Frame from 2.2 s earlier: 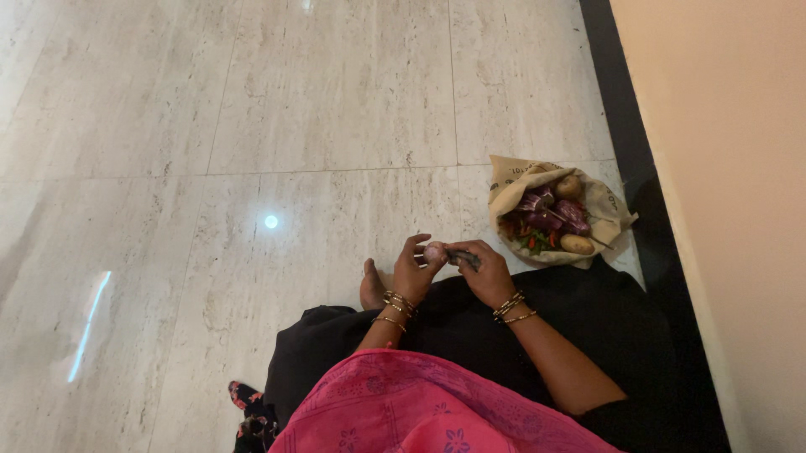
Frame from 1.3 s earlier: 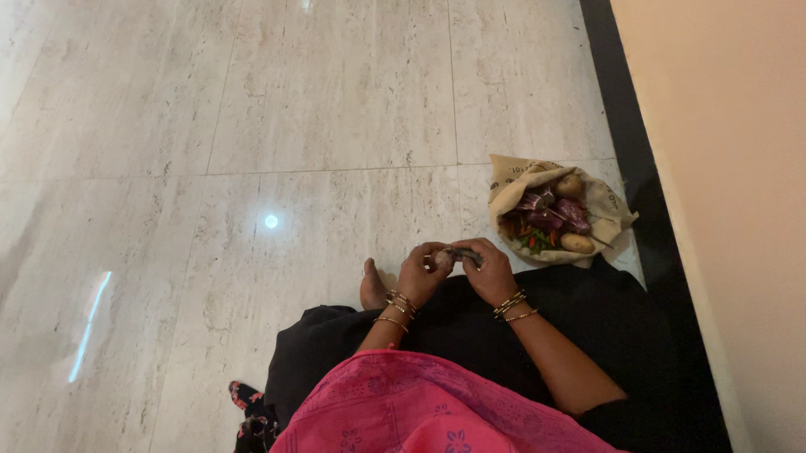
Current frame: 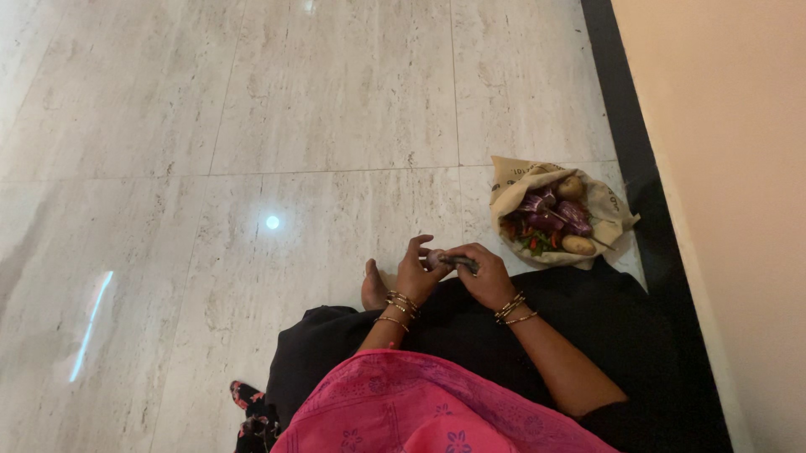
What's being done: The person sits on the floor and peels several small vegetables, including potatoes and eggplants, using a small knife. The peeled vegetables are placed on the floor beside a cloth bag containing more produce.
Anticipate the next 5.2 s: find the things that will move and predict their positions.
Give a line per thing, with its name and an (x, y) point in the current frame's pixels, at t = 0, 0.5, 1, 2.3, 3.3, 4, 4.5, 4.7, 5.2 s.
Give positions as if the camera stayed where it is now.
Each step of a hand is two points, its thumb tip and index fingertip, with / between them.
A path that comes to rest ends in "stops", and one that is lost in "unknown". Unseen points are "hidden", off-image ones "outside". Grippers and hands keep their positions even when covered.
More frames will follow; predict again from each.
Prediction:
left hand: (450, 268)/(429, 240) (451, 269)/(443, 249) (453, 276)/(444, 240) (450, 272)/(441, 246) (456, 274)/(448, 249) (455, 271)/(448, 250) (448, 273)/(437, 241) stops

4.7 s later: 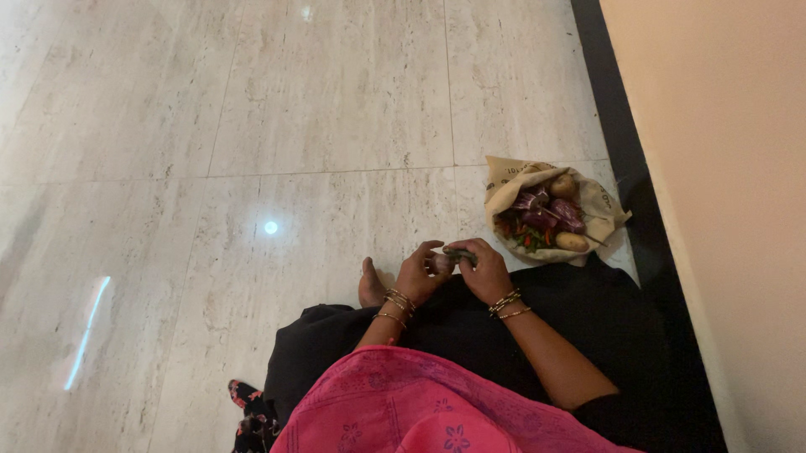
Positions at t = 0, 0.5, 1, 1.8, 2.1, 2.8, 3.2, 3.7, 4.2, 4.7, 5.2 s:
small pinkish onion: (442, 264) (438, 260) (444, 264) (435, 257) (413, 237) (382, 241) (379, 237) stops
small dark-handled knife: (461, 255) (455, 259) (458, 258) (456, 260) (458, 260) (458, 261) (460, 257) (477, 247) (552, 217) hidden hidden
left hand: (452, 273)/(440, 243) (443, 263)/(435, 244) (452, 277)/(446, 246) (442, 263)/(434, 242) (425, 244)/(410, 227) (385, 236)/(374, 231) (414, 240)/(401, 226) (466, 303)/(475, 296) (437, 265)/(438, 261) (457, 285)/(454, 276) (456, 286)/(454, 277)
right hand: (463, 258)/(452, 246) (459, 264)/(448, 252) (460, 262)/(449, 249) (460, 265)/(447, 253) (461, 267)/(447, 256) (461, 266)/(448, 258) (463, 260)/(450, 252) (478, 248)/(465, 239) (557, 221)/(545, 209) (543, 199)/(547, 189) (554, 192)/(556, 199)

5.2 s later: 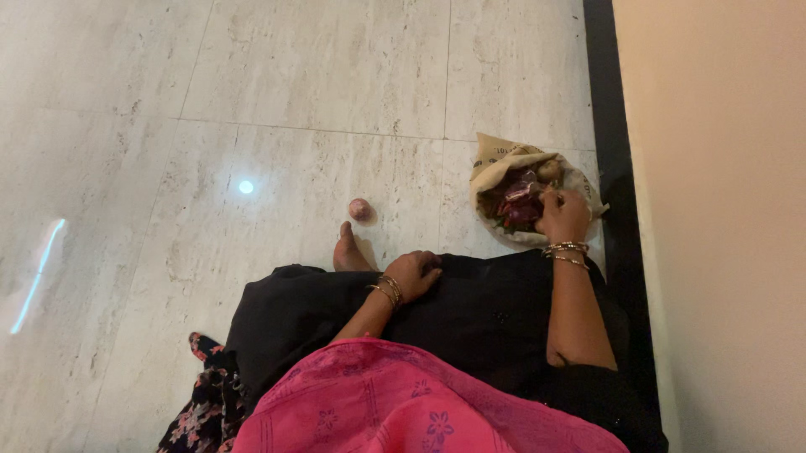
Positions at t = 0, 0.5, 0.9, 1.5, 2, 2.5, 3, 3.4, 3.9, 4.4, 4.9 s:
small dark-handled knife: hidden hidden hidden hidden (512, 236) (456, 244) (456, 244) (453, 251) (449, 256) stops
oval yellow potato: (564, 243) (564, 243) (564, 243) (542, 230) (475, 256) (390, 257) (426, 259) (425, 251) (420, 254) stops
striped purple eggplant with stem: (523, 190) (560, 191) (569, 181) (563, 205) stops
left hand: (438, 272)/(437, 263) (436, 278)/(435, 267) (435, 281)/(433, 270) (439, 284)/(435, 272) (439, 254)/(442, 258) (418, 240)/(401, 236) (434, 254)/(431, 243) (428, 247)/(422, 232) (425, 236)/(434, 233) (424, 241)/(426, 238) (409, 235)/(428, 239)
right hand: (548, 188)/(548, 195) (588, 192)/(590, 194) (555, 190)/(562, 189) (531, 228)/(558, 222) (484, 242)/(508, 236) (453, 259)/(442, 236) (456, 248)/(453, 233) (455, 257)/(443, 239) (452, 258)/(444, 245) stops

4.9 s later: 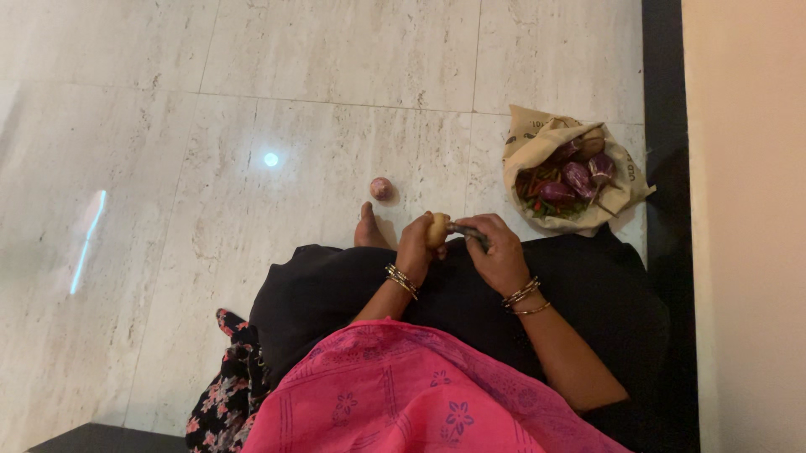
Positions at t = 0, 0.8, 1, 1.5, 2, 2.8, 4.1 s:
left hand: (428, 214)/(447, 219) (422, 219)/(436, 210) (429, 218)/(446, 215) (442, 225)/(446, 221) (445, 234)/(446, 219) (457, 241)/(449, 220) (450, 232)/(452, 219)

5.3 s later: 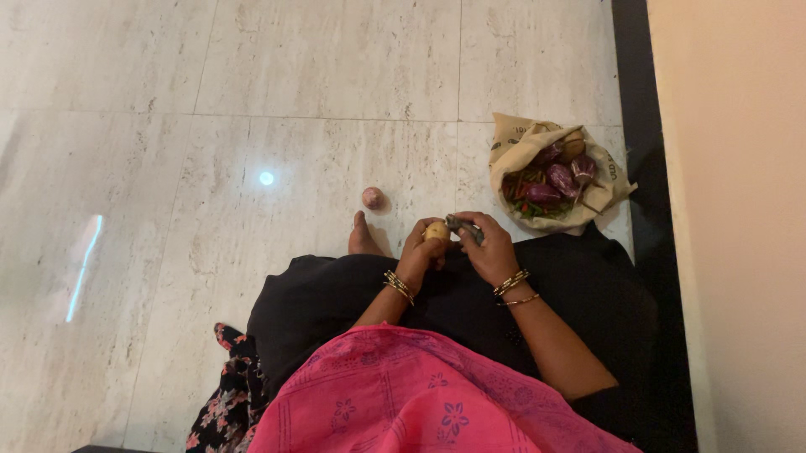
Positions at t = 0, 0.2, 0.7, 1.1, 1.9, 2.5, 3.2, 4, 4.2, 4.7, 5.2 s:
small dark-handled knife: (466, 228) (462, 230) (459, 238) (463, 232) (460, 241) hidden hidden (517, 196) (449, 245) (456, 238) (459, 226)
oval yellow potato: (437, 233) (438, 234) (428, 231) (434, 233) (460, 235) (524, 182) (518, 173) stops
small purple eggplant: (542, 193) (542, 193) (542, 193) (542, 193) (542, 193) (542, 179) (543, 166) (502, 194) (438, 243) (425, 230) (431, 231)
left hand: (440, 238)/(443, 223) (444, 244)/(444, 224) (438, 229)/(434, 220) (440, 231)/(442, 223) (446, 235)/(453, 217) (452, 239)/(458, 234) (459, 246)/(461, 243) (442, 237)/(444, 228) (437, 235)/(445, 223) (432, 226)/(434, 216) (434, 226)/(434, 215)
right hand: (460, 231)/(457, 217) (458, 234)/(454, 217) (451, 240)/(447, 226) (459, 234)/(452, 220) (447, 239)/(452, 217) (511, 189)/(522, 173) (533, 176)/(549, 168) (491, 201)/(503, 193) (434, 255)/(438, 227) (459, 237)/(452, 223) (454, 231)/(451, 218)

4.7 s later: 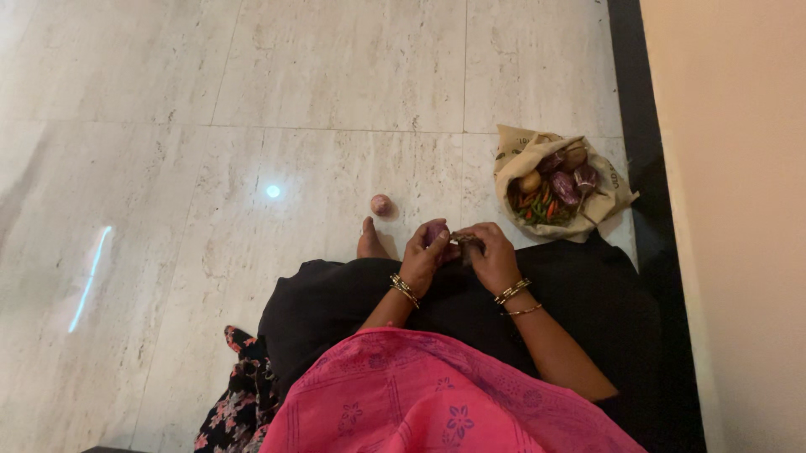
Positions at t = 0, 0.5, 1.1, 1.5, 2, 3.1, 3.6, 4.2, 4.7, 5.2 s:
small dark-handled knife: (467, 244) (471, 232) (474, 229) (465, 237) (480, 233) (475, 230) (473, 234) (471, 241) (468, 240) (479, 229)

